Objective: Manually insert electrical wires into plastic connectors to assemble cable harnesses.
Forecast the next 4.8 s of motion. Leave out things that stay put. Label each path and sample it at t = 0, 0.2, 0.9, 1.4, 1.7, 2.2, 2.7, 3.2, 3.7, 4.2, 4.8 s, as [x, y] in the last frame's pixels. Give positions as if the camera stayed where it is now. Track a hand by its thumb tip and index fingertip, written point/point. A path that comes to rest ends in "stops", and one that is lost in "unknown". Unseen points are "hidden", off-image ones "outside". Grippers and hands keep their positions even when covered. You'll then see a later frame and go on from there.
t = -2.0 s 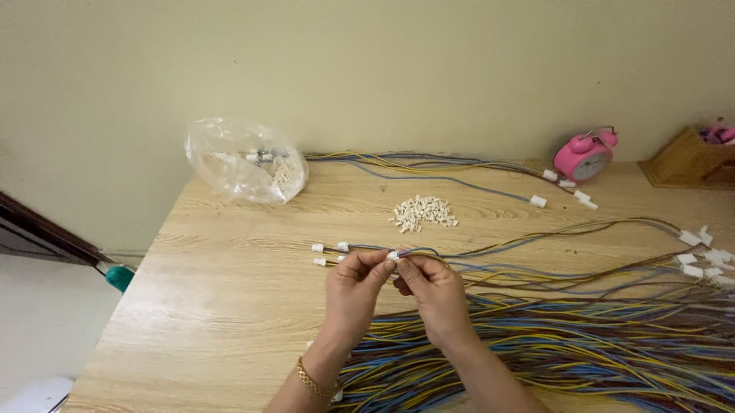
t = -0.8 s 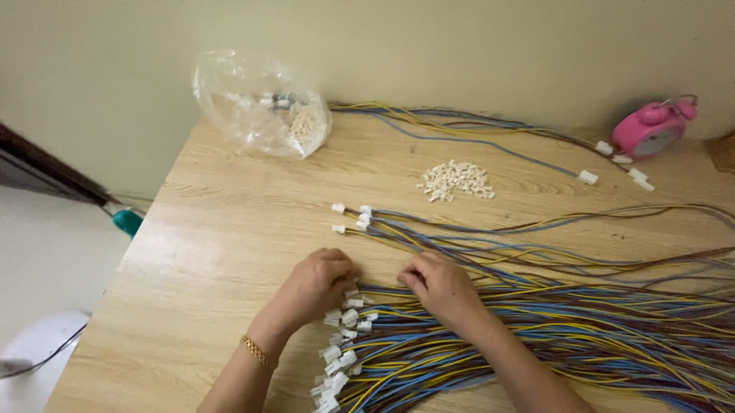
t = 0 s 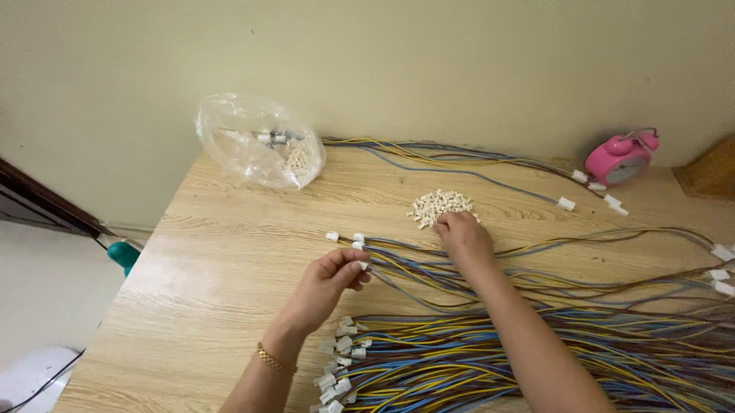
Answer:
wire harness with white connector: [364, 266] [368, 258] [386, 264] [392, 275] [382, 264] [391, 268] [399, 270] [399, 272] [398, 273] [370, 263] [372, 262]
small white plastic insert: hidden [453, 221] [408, 271] [409, 277] [435, 266] [396, 279] hidden hidden hidden hidden hidden
left hand: [358, 265]/[367, 261] [361, 258]/[370, 253] [378, 263]/[387, 254] [387, 269]/[393, 269] [377, 258]/[384, 258] [386, 262]/[388, 258] [392, 271]/[398, 269] [388, 273]/[396, 267] [390, 273]/[396, 268] [361, 261]/[368, 259] [363, 259]/[369, 258]
right hand: [436, 226]/[441, 225] [447, 223]/[448, 226] [408, 285]/[409, 272] [409, 285]/[416, 280] [426, 276]/[422, 257] [403, 285]/[398, 278] [409, 275]/[404, 272] [407, 282]/[400, 269] [402, 280]/[395, 274] [426, 228]/[424, 221] [406, 216]/[413, 211]

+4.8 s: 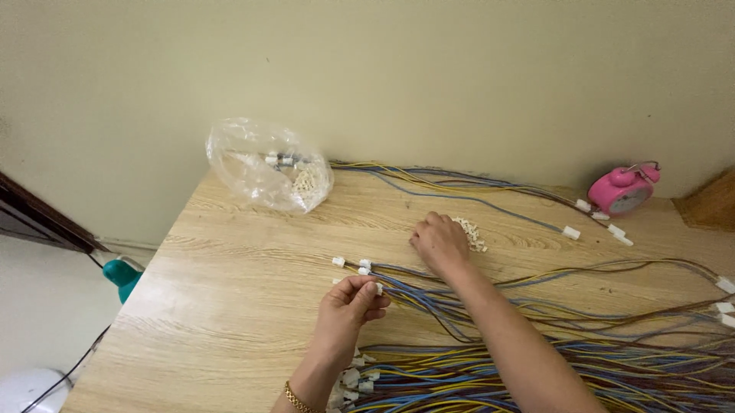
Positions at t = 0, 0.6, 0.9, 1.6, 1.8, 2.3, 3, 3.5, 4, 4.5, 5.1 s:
wire harness with white connector: [379, 288] [384, 281] [389, 293] [430, 302] [431, 303] [429, 305] [366, 295] [352, 276] [363, 283] stops
wire harness with white connector: hidden hidden hidden hidden hidden hidden hidden hidden [357, 349] [369, 309] [416, 295]
small white plastic insert: [413, 239] [389, 321] [386, 311] hidden hidden hidden hidden hidden hidden hidden hidden
small white plastic insert: hidden hidden hidden hidden hidden hidden hidden hidden [438, 246] [448, 308] [458, 299]
left hand: [370, 285]/[375, 284] [377, 279]/[382, 277] [384, 293]/[387, 287] [422, 304]/[425, 300] [424, 305]/[428, 300] [422, 305]/[426, 300] [361, 297]/[364, 292] [350, 282]/[345, 272] [356, 353]/[362, 345] [371, 315]/[375, 307] [412, 295]/[421, 294]
right hand: [412, 239]/[419, 235] [398, 326]/[394, 318] [396, 319]/[385, 309] [435, 312]/[433, 302] [435, 313]/[434, 301] [439, 313]/[428, 303] [441, 326]/[430, 317] [425, 254]/[426, 248] [440, 247]/[441, 249] [452, 311]/[446, 304] [463, 303]/[459, 297]

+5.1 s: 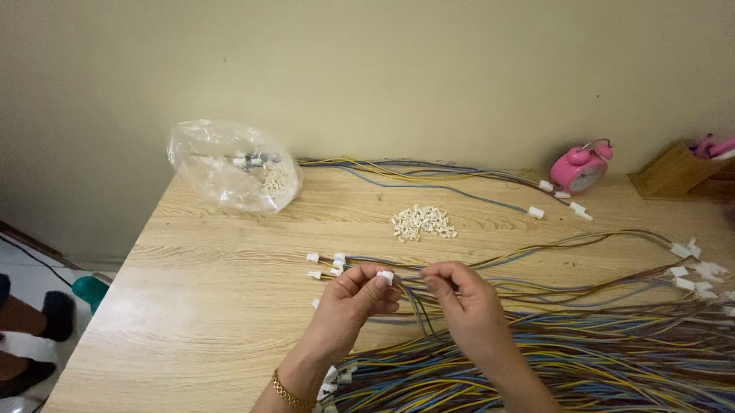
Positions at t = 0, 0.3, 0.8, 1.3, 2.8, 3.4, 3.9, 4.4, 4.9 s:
left hand: [381, 277]/[390, 276] [383, 276]/[390, 275] [394, 281]/[398, 282] [377, 273]/[381, 276] [390, 286]/[396, 284] [387, 290]/[394, 287] [388, 291]/[394, 288] [388, 289]/[393, 287] [382, 288]/[389, 285]
right hand: [428, 280]/[425, 275] [415, 299]/[413, 295] [420, 296]/[418, 295] [433, 290]/[432, 283] [405, 291]/[401, 280] [402, 297]/[396, 282] [402, 297]/[396, 287] [403, 293]/[395, 285] [398, 290]/[390, 286]

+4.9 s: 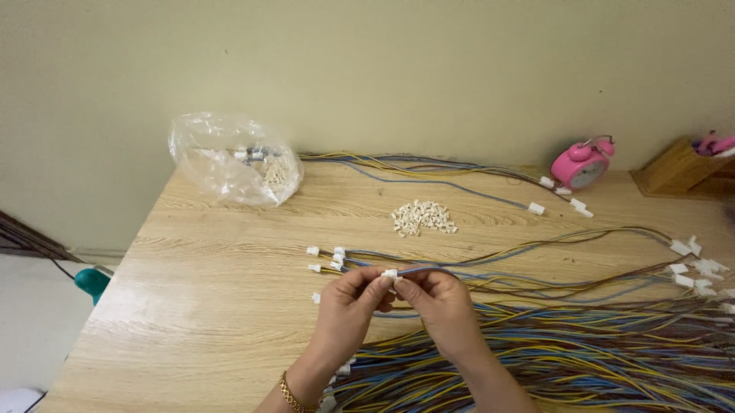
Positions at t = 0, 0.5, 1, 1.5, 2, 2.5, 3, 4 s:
small white plastic insert: hidden hidden [419, 270] [411, 274] [405, 278] hidden hidden hidden
right hand: [402, 282]/[394, 278] [437, 266]/[431, 263] [428, 271]/[423, 264] [414, 278]/[408, 265] [409, 284]/[405, 270] [410, 279]/[404, 271] [409, 284]/[402, 270] [409, 288]/[403, 279]

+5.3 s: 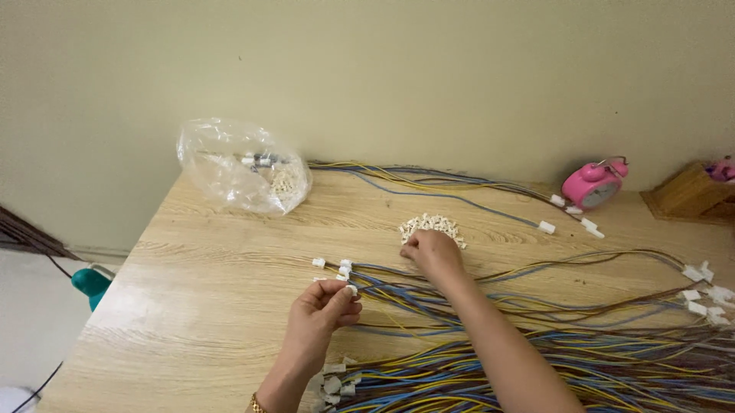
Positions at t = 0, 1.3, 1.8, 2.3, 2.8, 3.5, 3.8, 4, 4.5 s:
wire harness with white connector: [351, 290] [347, 286] [352, 290] [353, 295] [353, 291] [330, 275] stops
wire harness with white connector: [312, 328] [312, 328] [312, 328] [312, 328] [312, 328] [312, 328] [312, 328] [312, 328] [311, 313]
left hand: [346, 291]/[348, 289] [344, 277]/[349, 274] [350, 285]/[354, 277] [355, 288]/[360, 283] [352, 283]/[356, 277] [331, 268]/[332, 262] [303, 277]/[304, 270] [301, 313]/[301, 295] [319, 309]/[322, 299]
right hand: [401, 251]/[409, 248] [369, 288]/[363, 285] [372, 284]/[367, 283] [369, 290]/[362, 284] [362, 286]/[356, 284] [361, 289]/[354, 288] [375, 314]/[369, 304] [382, 320]/[378, 310] [357, 325]/[357, 300]

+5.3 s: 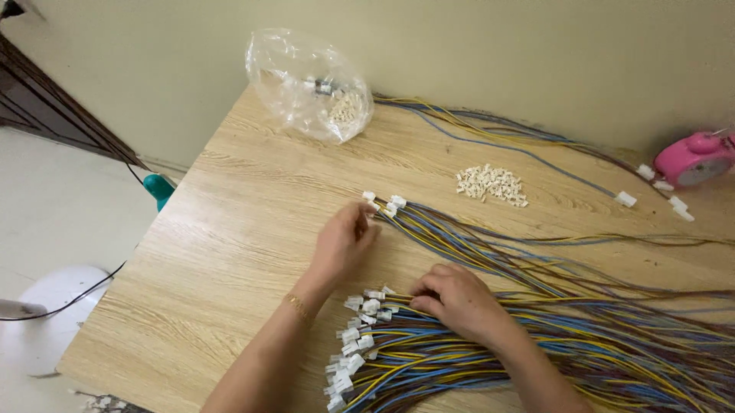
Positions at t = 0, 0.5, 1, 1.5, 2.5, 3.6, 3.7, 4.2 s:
wire harness with white connector: [387, 293] [391, 290] [394, 254] [393, 244] [407, 237] stops
small white plastic insert: hidden hidden hidden hidden hidden hidden [459, 189] [461, 245]
left hand: [377, 229]/[372, 215] [381, 268]/[393, 268] [382, 261]/[396, 260] [390, 242]/[396, 245] [405, 228]/[412, 236] [396, 224]/[399, 238] stops
right hand: [414, 303]/[419, 296] [421, 305]/[422, 296] [435, 264]/[436, 268] [450, 240]/[444, 239] [439, 238]/[442, 241] [454, 193]/[460, 193] [459, 190]/[465, 191] [469, 238]/[453, 240]

